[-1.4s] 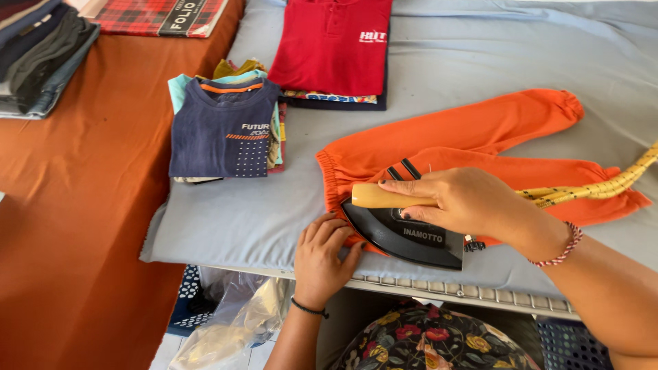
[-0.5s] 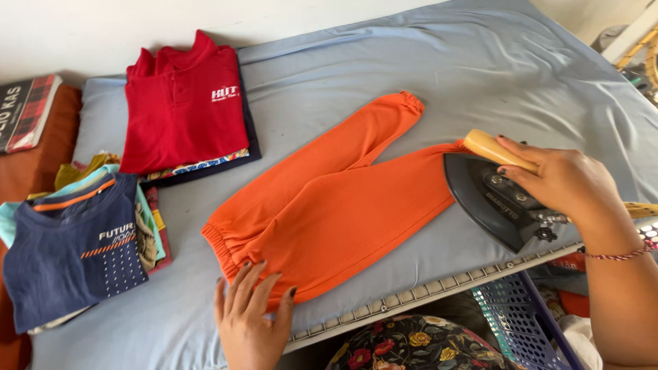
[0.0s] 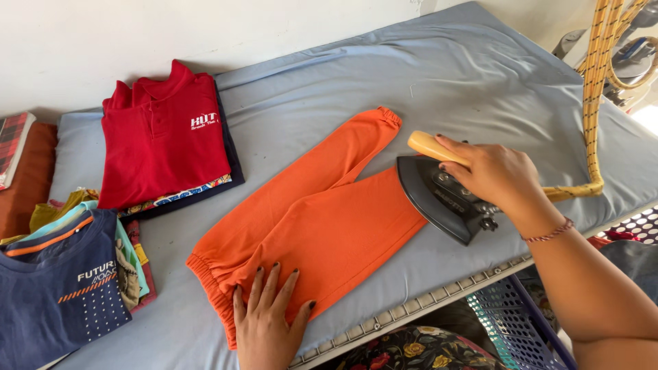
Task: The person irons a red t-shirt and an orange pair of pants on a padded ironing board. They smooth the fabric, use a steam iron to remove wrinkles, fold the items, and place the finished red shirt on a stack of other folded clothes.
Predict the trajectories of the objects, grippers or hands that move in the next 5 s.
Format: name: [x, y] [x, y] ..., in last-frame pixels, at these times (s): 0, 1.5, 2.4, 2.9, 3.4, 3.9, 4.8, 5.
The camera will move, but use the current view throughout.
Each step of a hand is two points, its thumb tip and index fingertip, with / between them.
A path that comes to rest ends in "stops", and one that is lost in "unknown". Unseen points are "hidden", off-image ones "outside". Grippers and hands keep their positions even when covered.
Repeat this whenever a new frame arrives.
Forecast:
black steam iron with wooden handle: [444, 192] [327, 226] [274, 287] [353, 280] [485, 212] [536, 190] [529, 175] [529, 175]
orange pants: [308, 216] [285, 236] [317, 204] [314, 214] [314, 223] [321, 216] [341, 246] [340, 215]
left hand: [310, 302]/[292, 267] [305, 300]/[284, 266] [253, 320]/[195, 290] [278, 311]/[267, 273] [280, 307]/[276, 277] [295, 327]/[279, 290] [231, 342]/[235, 327] [215, 292]/[218, 288]
right hand: [444, 171]/[438, 141] [315, 209]/[299, 181] [257, 274]/[230, 247] [349, 270]/[317, 238] [496, 199]/[487, 163] [542, 170]/[539, 149] [511, 164]/[504, 166] [450, 131]/[442, 129]

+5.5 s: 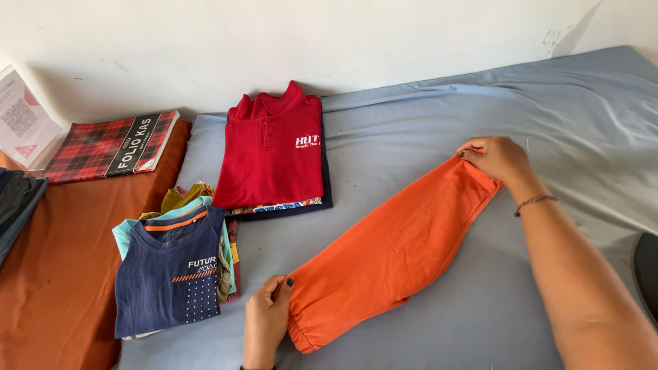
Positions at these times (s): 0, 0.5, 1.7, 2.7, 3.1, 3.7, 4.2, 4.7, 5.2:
black steam iron with wooden handle: [648, 272] [648, 272] [648, 272] outside outside [583, 297] [561, 320] [513, 276] [496, 300]
orange pants: [391, 252] [394, 248] [437, 279] [430, 287] stops
left hand: [290, 281]/[288, 284] [308, 299]/[296, 290] [426, 280]/[416, 247] [454, 316]/[451, 274] [468, 327]/[459, 270] [469, 326]/[456, 267] [468, 329]/[449, 264] [461, 324]/[437, 260] [451, 322]/[418, 255]
right hand: [464, 157]/[463, 156] [481, 168]/[493, 164] [532, 271]/[533, 241] outside outside [616, 292]/[598, 255] [587, 324]/[570, 283] [527, 268]/[525, 232] [513, 289]/[506, 257]

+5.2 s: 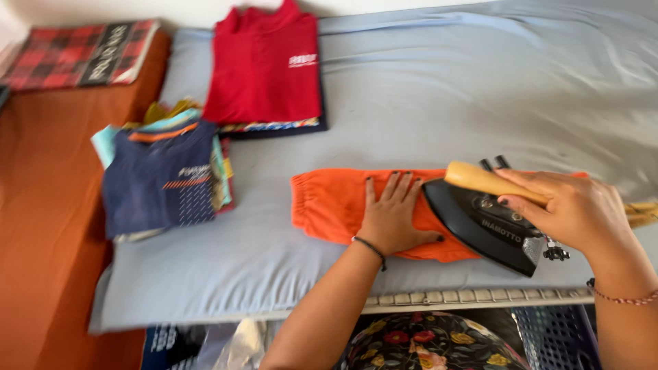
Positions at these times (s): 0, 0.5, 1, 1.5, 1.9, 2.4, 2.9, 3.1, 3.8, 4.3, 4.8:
black steam iron with wooden handle: [485, 218] [419, 228] [357, 218] [362, 226] [377, 195] [445, 189] [517, 190] [523, 187] [489, 102] [506, 84] [506, 84]
orange pants: [424, 214] [384, 227] [415, 242] [428, 231] [430, 217] [406, 211] [425, 207] [425, 207] [423, 205] [427, 203] [462, 127]
left hand: [440, 238]/[415, 178] [329, 203]/[318, 176] [311, 197]/[316, 177] [303, 199]/[317, 178] [307, 200]/[322, 182] [302, 194]/[319, 178] [302, 194]/[320, 178] unknown
right hand: [506, 204]/[504, 174] [437, 207]/[429, 181] [370, 201]/[358, 176] [381, 219]/[360, 194] [391, 179]/[384, 151] [457, 178]/[450, 150] [532, 183]/[535, 152] [535, 176]/[539, 145] [497, 79]/[507, 60] [512, 176]/[506, 156] [633, 134]/[636, 124]

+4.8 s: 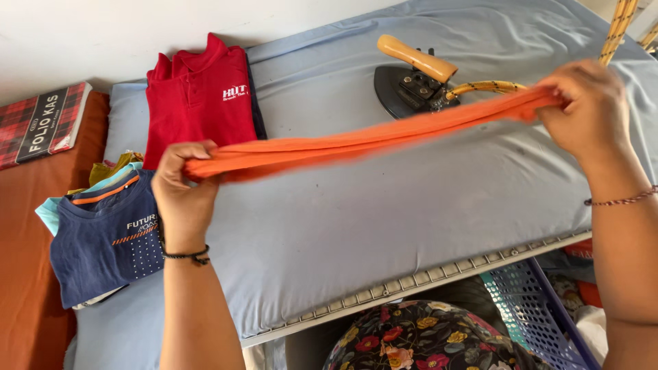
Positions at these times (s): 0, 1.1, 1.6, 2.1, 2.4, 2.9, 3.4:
black steam iron with wooden handle: [413, 84] [413, 84] [415, 93] [405, 79] [397, 125] [406, 184] [386, 170]
orange pants: [370, 141] [382, 188] [366, 187] stops
left hand: [224, 172]/[208, 161] [363, 208]/[350, 172] [365, 209]/[353, 171] [364, 210]/[351, 171] [367, 208]/[340, 162] [367, 206]/[339, 160] [368, 202]/[340, 151]
right hand: [539, 109]/[538, 99] [436, 174]/[436, 144] [423, 85]/[431, 56] [426, 78]/[432, 40] [433, 113]/[422, 75] [428, 174]/[409, 141] [398, 154]/[378, 129]

